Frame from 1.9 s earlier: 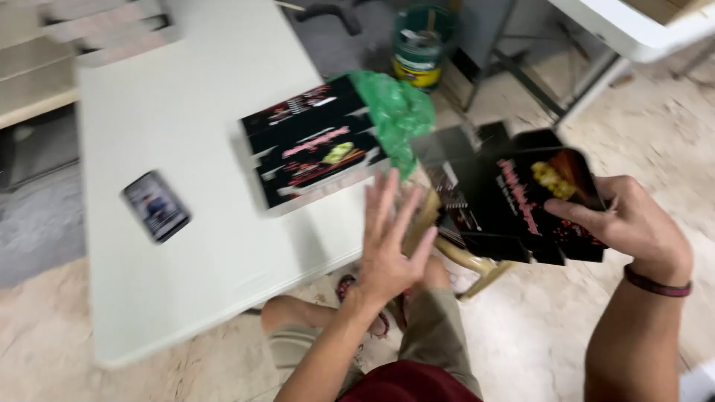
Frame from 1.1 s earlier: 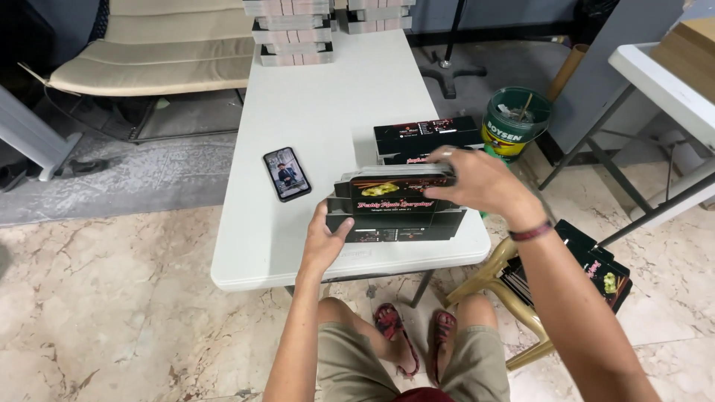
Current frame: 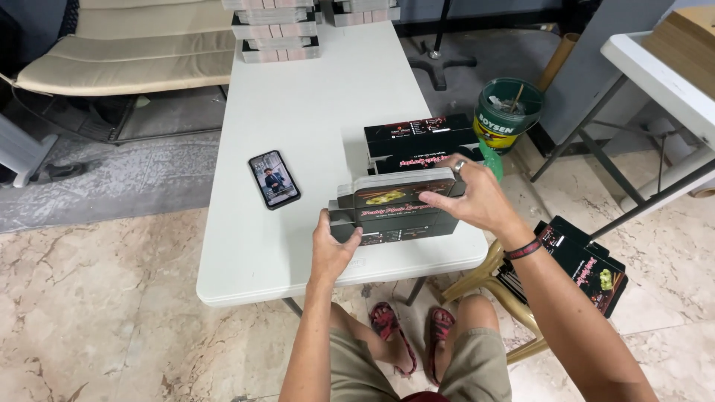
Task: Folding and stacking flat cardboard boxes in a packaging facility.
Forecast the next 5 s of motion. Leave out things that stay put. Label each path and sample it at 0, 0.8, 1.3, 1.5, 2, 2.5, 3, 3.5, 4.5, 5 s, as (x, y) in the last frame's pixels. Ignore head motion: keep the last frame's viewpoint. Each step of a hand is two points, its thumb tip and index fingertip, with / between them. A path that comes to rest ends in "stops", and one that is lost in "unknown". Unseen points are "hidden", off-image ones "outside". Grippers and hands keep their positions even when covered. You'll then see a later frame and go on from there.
bundle of flat black printed boxes: (397, 208) (406, 241) (439, 334) (427, 363) (421, 356) (412, 364) (387, 370) (371, 378) (391, 395) (387, 401)
left hand: (360, 231)/(345, 216) (360, 250)/(325, 213) (412, 327)/(394, 328) (403, 347)/(381, 378) (394, 357)/(388, 361) (392, 351)/(378, 362) (363, 351)/(347, 342) (342, 373)/(331, 362) (377, 322)/(373, 328) (382, 314)/(366, 329)
right hand: (423, 196)/(435, 174) (398, 243)/(427, 224) (455, 326)/(463, 321) (450, 348)/(457, 340) (453, 351)/(462, 366) (456, 338)/(482, 295) (415, 322)/(419, 320) (389, 343)/(424, 344) (380, 354)/(427, 342) (382, 359)/(416, 346)

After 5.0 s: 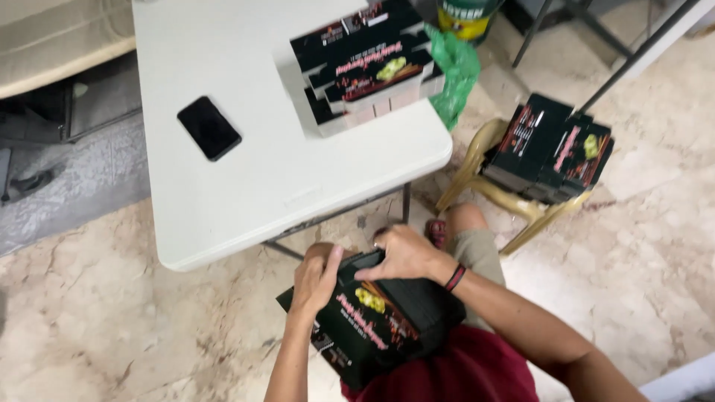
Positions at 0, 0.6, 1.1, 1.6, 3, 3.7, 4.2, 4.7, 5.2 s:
bundle of flat black printed boxes: (371, 315) (377, 319) (391, 314) (391, 318) (388, 310) stops
left hand: (348, 237)/(343, 255) (328, 251)/(331, 271) (316, 259)/(332, 281) (305, 265)/(322, 298) stops
right hand: (357, 279)/(391, 259) (360, 284)/(386, 267) (387, 269)/(389, 246) (429, 312)/(448, 313) (422, 305)/(407, 281) (420, 288)/(402, 283) (415, 303)/(401, 281) (414, 286)/(398, 280) (407, 304)/(394, 279)

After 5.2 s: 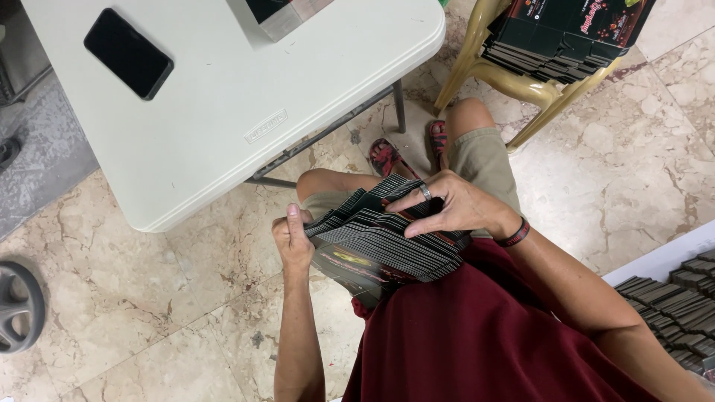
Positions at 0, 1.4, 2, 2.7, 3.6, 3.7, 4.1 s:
right hand: (404, 237)/(386, 211) (389, 246)/(370, 209) (386, 223)/(368, 209) (384, 247)/(369, 216) (378, 253)/(366, 219) (378, 250)/(366, 219) (380, 232)/(365, 210)

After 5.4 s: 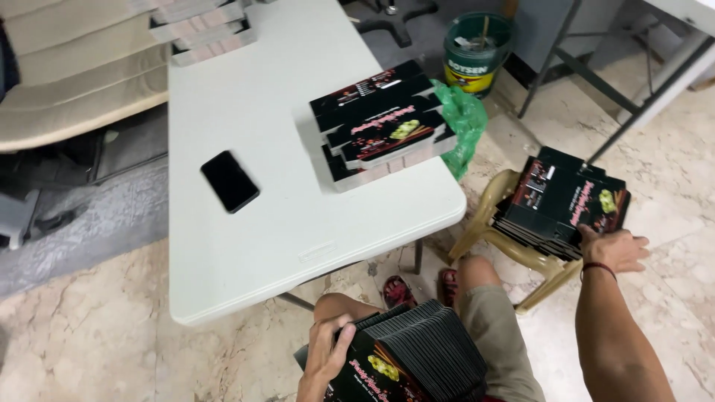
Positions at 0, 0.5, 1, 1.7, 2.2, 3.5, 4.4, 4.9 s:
bundle of flat black printed boxes: (397, 357) (387, 349) (402, 369) (407, 368) (427, 364) (237, 215) (251, 210) (246, 202)
few flat black printed boxes: (567, 199) (581, 213) (600, 233) (394, 366) hidden hidden hidden hidden
left hand: (354, 320)/(348, 340) (357, 316)/(349, 339) (347, 302)/(361, 314) (323, 300)/(299, 296) (391, 360)/(360, 334) (170, 247)/(112, 203) (209, 242)/(163, 228) (215, 250)/(171, 238)

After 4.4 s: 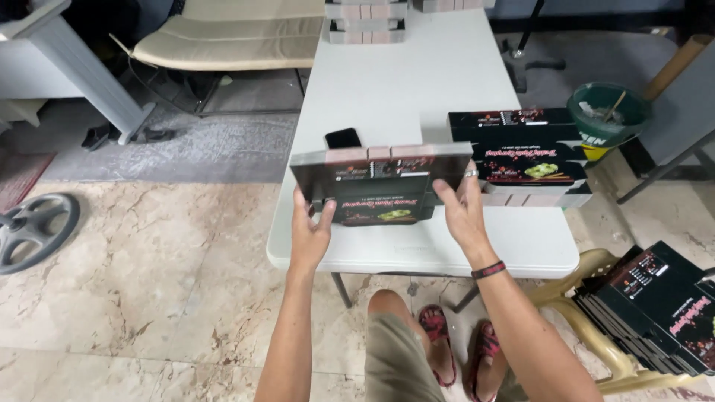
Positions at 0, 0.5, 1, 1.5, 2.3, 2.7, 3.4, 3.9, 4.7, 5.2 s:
bundle of flat black printed boxes: (380, 184) (377, 176) (447, 146) (508, 133) (521, 136) (522, 136) (519, 135) (519, 136) (516, 137) (514, 139)
left hand: (333, 197)/(300, 170) (328, 206)/(298, 181) (388, 177)/(368, 146) (473, 135)/(459, 126) (467, 175)/(452, 158) (469, 164)/(455, 140) (469, 164)/(455, 147) (466, 164)/(455, 147) (474, 165)/(456, 143) (484, 205)/(480, 202)
right hand: (439, 179)/(463, 150) (449, 180)/(463, 151) (542, 130)/(548, 110) (575, 111)/(576, 109) (577, 184)/(588, 179) (577, 182)/(587, 171) (583, 179)/(588, 165) (595, 163)/(592, 139) (582, 162)/(582, 143) (661, 220)/(659, 221)

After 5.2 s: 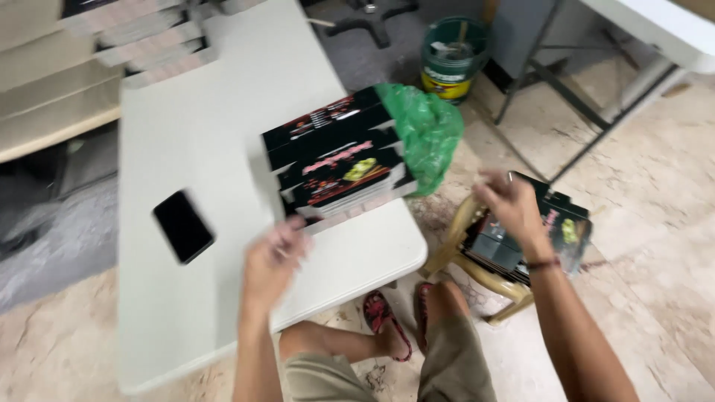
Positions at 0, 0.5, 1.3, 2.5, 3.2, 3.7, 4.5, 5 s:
bundle of flat black printed boxes: (536, 226) (539, 227) (540, 226) (573, 358) outside (471, 385) (460, 351) outside
left hand: (311, 246)/(306, 245) (500, 235)/(474, 212) (512, 243)/(491, 212) (535, 306)/(544, 310) (335, 359)/(339, 355) (316, 227)/(323, 219) (233, 158)/(197, 108) outside
right hand: (474, 186)/(475, 185) (564, 248)/(578, 256) (560, 245)/(578, 256) (591, 388)/(592, 375) outside outside/(513, 391) outside/(513, 362) outside

